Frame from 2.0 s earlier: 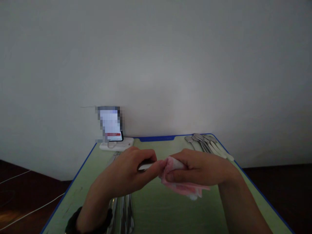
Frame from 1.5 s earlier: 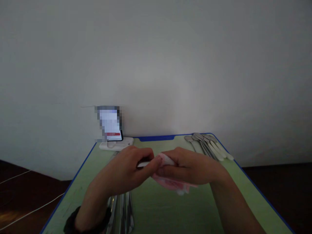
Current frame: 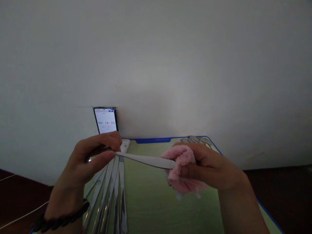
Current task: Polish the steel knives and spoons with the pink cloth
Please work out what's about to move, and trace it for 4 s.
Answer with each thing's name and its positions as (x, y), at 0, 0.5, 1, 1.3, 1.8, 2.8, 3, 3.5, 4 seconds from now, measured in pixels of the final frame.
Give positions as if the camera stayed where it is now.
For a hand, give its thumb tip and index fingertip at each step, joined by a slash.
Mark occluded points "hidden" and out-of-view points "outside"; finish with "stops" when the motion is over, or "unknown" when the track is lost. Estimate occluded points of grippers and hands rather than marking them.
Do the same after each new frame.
pink and white striped cloth: (182, 170) (176, 161) (172, 166) (163, 176) (171, 174) (169, 178) (174, 176) (178, 167) (176, 175)
steel spoon: (136, 158) (136, 152) (140, 160) (148, 166) (151, 163) (156, 167) (159, 165) (157, 160) (154, 167)
left hand: (114, 151)/(116, 155) (123, 142)/(117, 167) (132, 152)/(118, 169) (148, 158)/(133, 173) (145, 156)/(135, 169) (153, 162)/(148, 174) (157, 162)/(152, 173) (150, 157)/(141, 167) (163, 167)/(157, 174)
right hand: (177, 173)/(158, 167) (170, 164)/(156, 155) (168, 171)/(165, 171) (158, 179)/(163, 183) (165, 173)/(164, 177) (163, 180)/(168, 184) (165, 175)/(170, 182) (170, 170)/(170, 172) (166, 177)/(170, 177)

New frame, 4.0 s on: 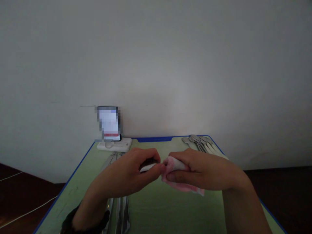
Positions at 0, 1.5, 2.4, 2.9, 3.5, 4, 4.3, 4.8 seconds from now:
pink and white striped cloth: (176, 174) (177, 167) (175, 162) (162, 160) (171, 152) (166, 154) (181, 133) (169, 136)
steel spoon: (155, 166) (159, 157) (154, 154) (145, 155) (145, 145) (135, 131) (123, 130) (150, 136)
left hand: (164, 165)/(157, 173) (148, 165)/(152, 146) (147, 145)/(142, 162) (157, 149)/(149, 167) (135, 134)/(133, 151) (137, 127)/(139, 131) (127, 124)/(128, 130) (152, 140)/(151, 151)
right hand: (167, 176)/(171, 176) (167, 167)/(169, 170) (166, 162)/(166, 165) (156, 162)/(157, 165) (166, 154)/(167, 158) (159, 150)/(161, 155) (181, 124)/(170, 126) (173, 123)/(168, 120)

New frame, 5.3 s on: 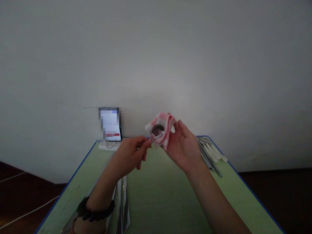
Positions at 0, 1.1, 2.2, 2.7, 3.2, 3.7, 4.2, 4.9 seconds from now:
pink and white striped cloth: (162, 129) (159, 132) (159, 168) (164, 145) (165, 163) (167, 181) (170, 180) (170, 180)
steel spoon: (152, 137) (151, 138) (146, 166) (154, 150) (149, 153) (163, 161) (182, 167) (194, 151)
left hand: (153, 140)/(149, 152) (152, 142)/(151, 153) (143, 166)/(137, 178) (152, 149)/(149, 159) (148, 156)/(144, 167) (162, 170)/(161, 176) (179, 175)/(179, 187) (174, 182)/(175, 168)
right hand: (176, 118)/(168, 116) (163, 124)/(156, 130) (153, 171)/(161, 177) (165, 135)/(160, 143) unknown

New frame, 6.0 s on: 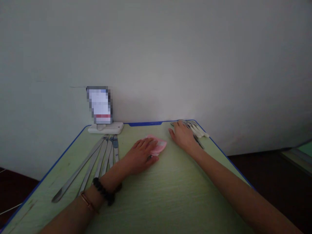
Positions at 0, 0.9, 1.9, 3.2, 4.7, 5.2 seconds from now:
pink and white striped cloth: (156, 146) (156, 146) (156, 146) (154, 123) (139, 127) (143, 128)
steel table knife: (117, 156) (117, 156) (117, 156) (137, 138) (141, 132) (146, 134)
left hand: (157, 156)/(157, 142) (120, 152)/(120, 138) (119, 154)/(122, 140) (134, 151)/(133, 150) (138, 152)/(142, 141) (140, 153)/(139, 157)
right hand: (170, 129)/(172, 125) (144, 141)/(141, 135) (143, 143)/(141, 136) (164, 120)/(158, 122) (148, 131)/(147, 128) (153, 126)/(152, 126)

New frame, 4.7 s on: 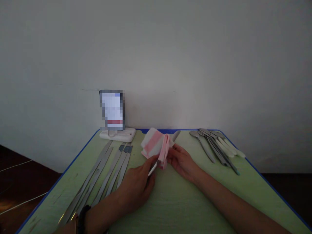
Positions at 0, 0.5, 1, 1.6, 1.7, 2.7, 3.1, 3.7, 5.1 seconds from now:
pink and white striped cloth: (157, 146) (161, 145) (169, 145) (169, 158) (169, 157) (168, 157) (167, 159) (165, 149) (166, 145)
steel table knife: (161, 156) (167, 158) (163, 152) (149, 145) (149, 145) (121, 146) (126, 146) (144, 145) (164, 142)
left hand: (153, 174)/(158, 158) (156, 176)/(154, 180) (154, 167)/(155, 168) (151, 158)/(150, 161) (151, 158)/(150, 161) (114, 159)/(115, 160) (120, 159)/(124, 149) (143, 148)/(141, 154) (155, 156)/(156, 158)
right hand: (166, 148)/(165, 143) (172, 141)/(171, 139) (178, 141)/(174, 143) (173, 142)/(176, 147) (175, 140)/(178, 149) (172, 141)/(175, 143) (173, 148)/(171, 143) (175, 149)/(166, 143) (169, 149)/(167, 146)

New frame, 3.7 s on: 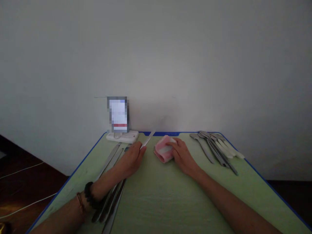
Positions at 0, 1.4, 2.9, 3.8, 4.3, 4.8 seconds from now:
pink and white striped cloth: (164, 149) (165, 145) (173, 146) (175, 149) (165, 155) (165, 154)
steel table knife: (145, 144) (161, 143) (168, 152) (172, 150) (174, 145) (173, 145)
left hand: (144, 147)/(142, 153) (155, 155)/(156, 158) (158, 169)/(153, 173) (158, 168)/(154, 172) (158, 166)/(157, 170) (158, 164)/(157, 169)
right hand: (173, 149)/(166, 144) (168, 149)/(166, 145) (173, 141)/(174, 141) (179, 135)/(173, 141) (163, 155)/(161, 158) (163, 153)/(162, 156)

